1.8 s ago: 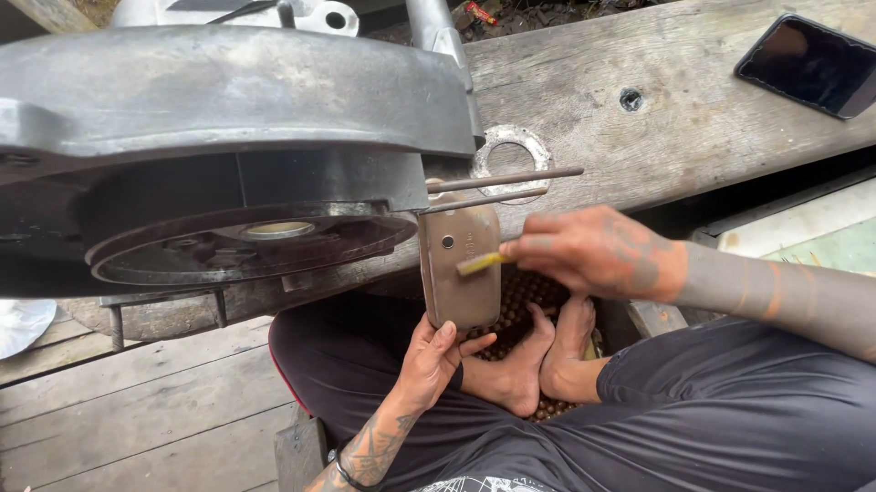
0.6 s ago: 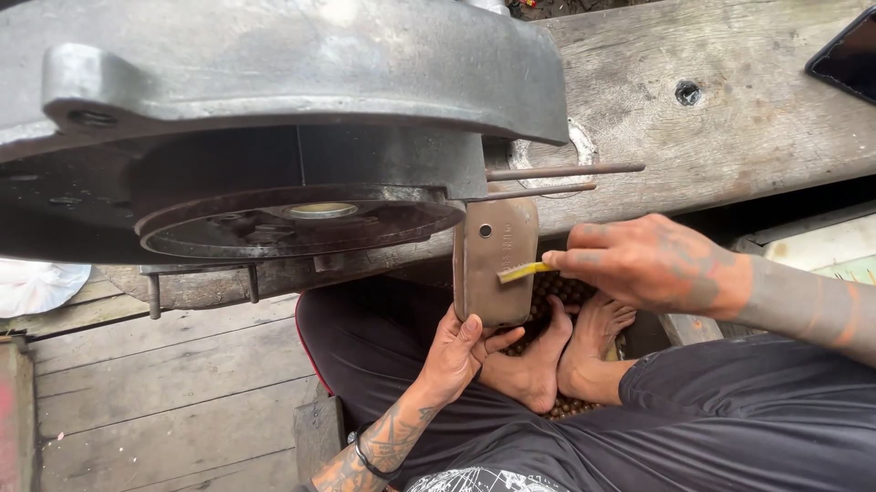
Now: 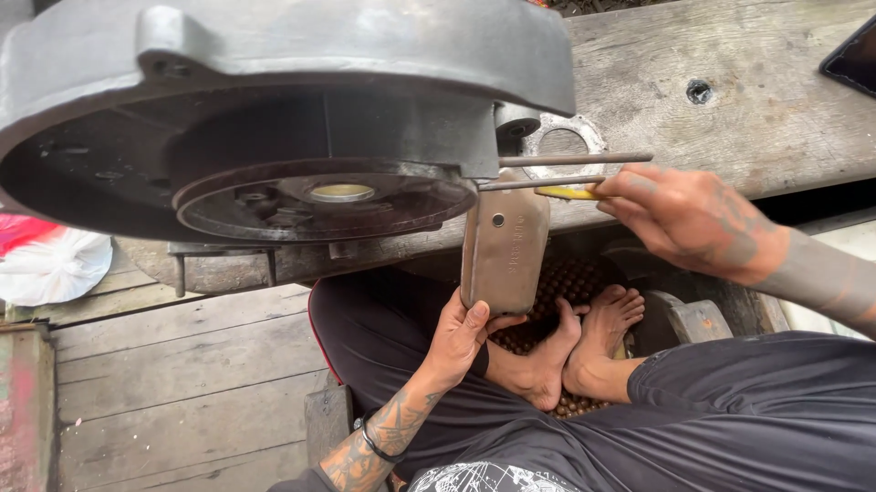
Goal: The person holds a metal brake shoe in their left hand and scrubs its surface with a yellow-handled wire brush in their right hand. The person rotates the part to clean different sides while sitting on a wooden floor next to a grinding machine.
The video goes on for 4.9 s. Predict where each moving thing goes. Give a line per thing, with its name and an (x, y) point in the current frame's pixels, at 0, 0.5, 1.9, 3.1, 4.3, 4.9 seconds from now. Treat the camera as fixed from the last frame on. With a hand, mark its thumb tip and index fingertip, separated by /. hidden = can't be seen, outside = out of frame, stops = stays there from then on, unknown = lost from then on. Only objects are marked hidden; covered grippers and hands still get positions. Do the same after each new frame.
yellow-handled wire brush: (589, 194) (552, 248) (555, 218) (556, 214) (547, 245) (546, 259)
left hand: (484, 307)/(498, 277) (487, 306)/(498, 281) (484, 306)/(503, 283) (479, 306)/(502, 283) (469, 297)/(487, 267) (436, 288)/(464, 261)
right hand: (614, 207)/(603, 191) (581, 256)/(564, 238) (594, 223)/(567, 206) (588, 219)/(567, 202) (579, 240)/(550, 232) (589, 261)/(554, 248)

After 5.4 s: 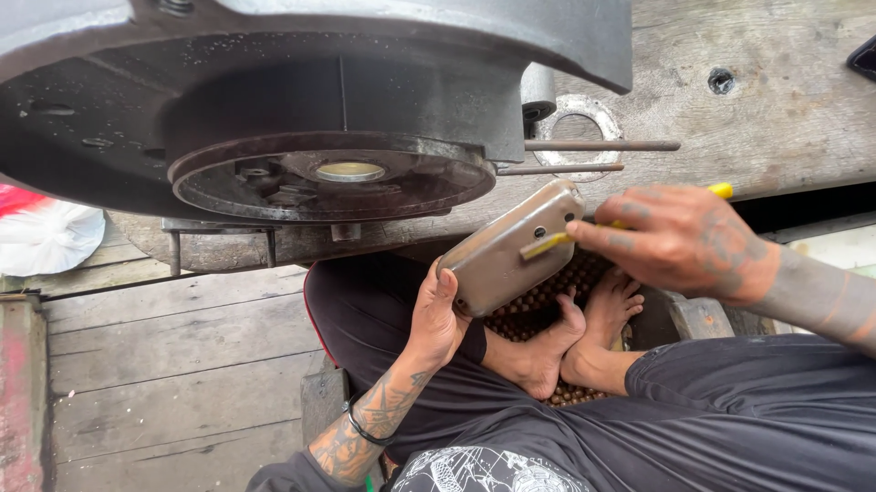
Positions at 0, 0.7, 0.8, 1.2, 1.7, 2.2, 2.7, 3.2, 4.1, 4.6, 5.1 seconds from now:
brown metal cover (brake shoe): (509, 249) (504, 254) (506, 260) (512, 265) (519, 270) (518, 267) (519, 267) (517, 265) (504, 255) (521, 287) (520, 295)
yellow-handled wire brush: (564, 236) (589, 213) (590, 206) (583, 217) (604, 190) (610, 189) (607, 186) (616, 178) (619, 211) (591, 258) (603, 262)
left hand: (442, 275)/(472, 250) (476, 326)/(462, 311) (488, 337)/(469, 311) (500, 336)/(481, 311) (502, 339)/(480, 326) (498, 335)/(482, 316) (494, 330)/(477, 312) (489, 329)/(472, 313) (452, 291)/(450, 274) (528, 332)/(484, 245) (530, 339)/(491, 258)
right hand: (601, 235)/(575, 227) (623, 212)/(603, 194) (621, 204)/(603, 186) (620, 218)/(595, 200) (615, 197)/(598, 188) (623, 194)/(603, 189) (630, 196)/(609, 181) (631, 186)/(614, 178) (607, 226)/(586, 216) (589, 273)/(590, 280) (623, 258)/(606, 284)

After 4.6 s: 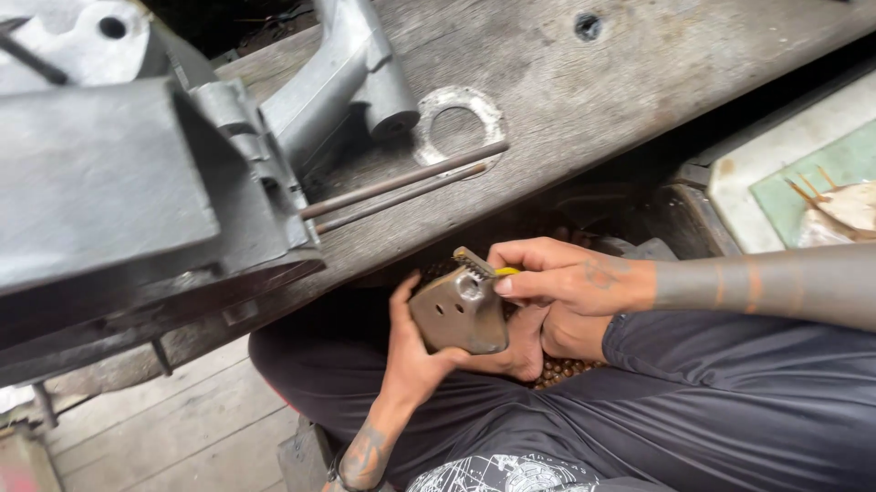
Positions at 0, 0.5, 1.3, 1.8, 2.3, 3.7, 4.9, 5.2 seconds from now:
brown metal cover (brake shoe): (460, 312) (455, 324) (462, 326) (479, 334) (483, 343) (473, 375) (452, 371) (454, 372)
yellow-handled wire brush: (504, 272) (512, 277) (537, 283) (520, 305) (502, 322) (486, 331) (462, 353) (465, 309)
left hand: (475, 358)/(416, 278) (481, 363)/(412, 297) (462, 343)/(416, 308) (464, 341)/(434, 317) (444, 329)/(442, 330) (415, 320)/(459, 312) (393, 314)/(447, 310) (401, 315)/(454, 304)
right hand: (506, 288)/(510, 294) (525, 270)/(523, 296) (561, 286)/(563, 270) (542, 316)/(562, 304) (515, 323)/(512, 324) (514, 336)/(507, 323) (496, 372)/(490, 362) (484, 313)/(485, 301)

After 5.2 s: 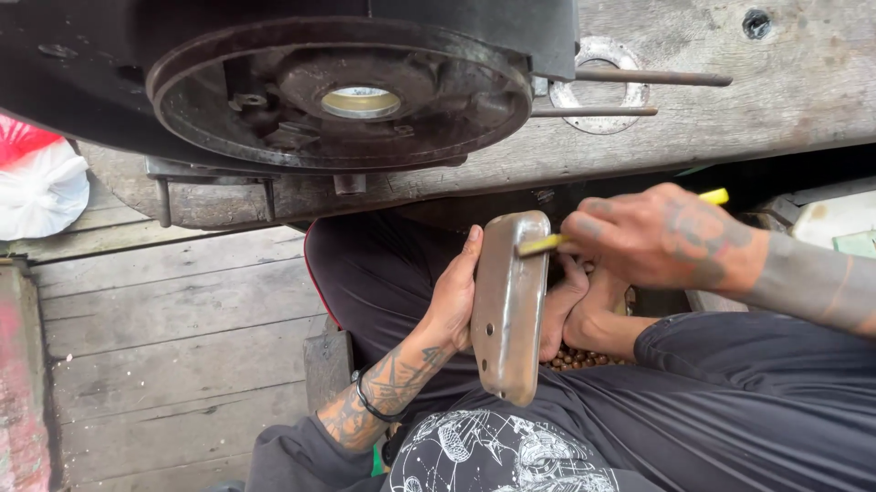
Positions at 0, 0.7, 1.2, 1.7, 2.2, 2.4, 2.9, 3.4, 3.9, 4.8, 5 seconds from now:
brown metal cover (brake shoe): (511, 306) (506, 290) (511, 289) (523, 283) (526, 284) (526, 284) (510, 294) (515, 319) (497, 307) (504, 308) (507, 312)
yellow-handled wire brush: (560, 241) (585, 247) (599, 244) (582, 245) (590, 247) (558, 245) (603, 287) (644, 200) (605, 214) (550, 242) (541, 355)
left hand: (476, 232)/(528, 241) (457, 232)/(490, 227) (480, 262)/(487, 242) (514, 283)/(490, 258) (516, 282)/(495, 260) (513, 281)/(493, 257) (462, 243)/(493, 243) (477, 241)/(520, 252) (461, 228)/(510, 248) (470, 233)/(526, 246) (472, 238)/(515, 255)
right hand: (579, 249)/(588, 237) (602, 250)/(606, 241) (603, 259)/(607, 239) (598, 255)/(615, 247) (611, 262)/(620, 250) (580, 258)/(590, 250) (618, 300)/(628, 285) (587, 308)/(583, 298) (603, 229)/(616, 213) (565, 248)/(588, 239) (562, 360)/(569, 342)

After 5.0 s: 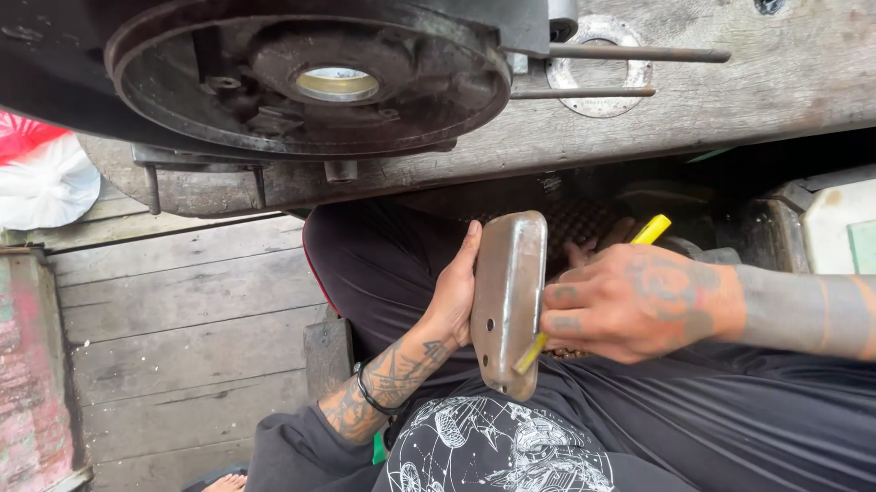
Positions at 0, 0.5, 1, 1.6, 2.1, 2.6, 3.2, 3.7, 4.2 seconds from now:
brown metal cover (brake shoe): (509, 302) (502, 291) (501, 262) (570, 272) (573, 292) (551, 270) (554, 267) (555, 270) (554, 256)
yellow-handled wire brush: (539, 342) (578, 191) (564, 271) (640, 225) (609, 228) (606, 201) (586, 217) (581, 247) (587, 210)
left hand: (473, 228)/(517, 246) (465, 223)/(506, 245) (414, 224)/(459, 224) (479, 237)/(561, 258) (559, 350)/(552, 254) (514, 301)/(567, 245) (520, 299)/(565, 258) (534, 307)/(558, 249) (529, 297)/(552, 248)
right hand: (560, 346)/(567, 327) (592, 195)/(614, 184) (550, 294)/(550, 301) (642, 253)/(648, 254) (618, 255)/(614, 244) (607, 228)/(586, 192) (608, 213)/(597, 201) (607, 245)/(590, 224) (606, 203)/(594, 188)

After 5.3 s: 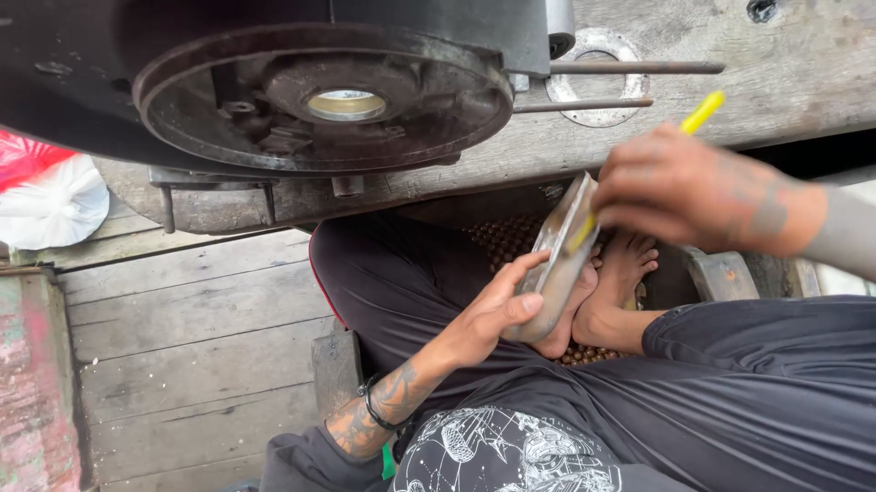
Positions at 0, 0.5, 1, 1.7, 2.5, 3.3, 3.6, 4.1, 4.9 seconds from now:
brown metal cover (brake shoe): (553, 261) (550, 283) (561, 266) (553, 286) (549, 296) (547, 313) (545, 315) (546, 322) (550, 330)
yellow-handled wire brush: (590, 225) (575, 268) (617, 196) (623, 194) (603, 234) (600, 248) (597, 254) (603, 258) (600, 262)
left hand: (529, 304)/(553, 255) (533, 312)/(557, 269) (530, 323)/(541, 278) (530, 343)/(540, 264) (502, 348)/(563, 249) (512, 342)/(545, 238) (535, 338)/(545, 235) (545, 339)/(537, 238) (529, 340)/(548, 255)
right hand: (610, 221)/(599, 208) (593, 267)/(581, 254) (641, 191)/(633, 184) (616, 208)/(609, 215) (599, 260)/(586, 267) (589, 279)/(581, 276) (582, 282)/(575, 281) (592, 281)/(585, 276) (599, 279)/(594, 268)

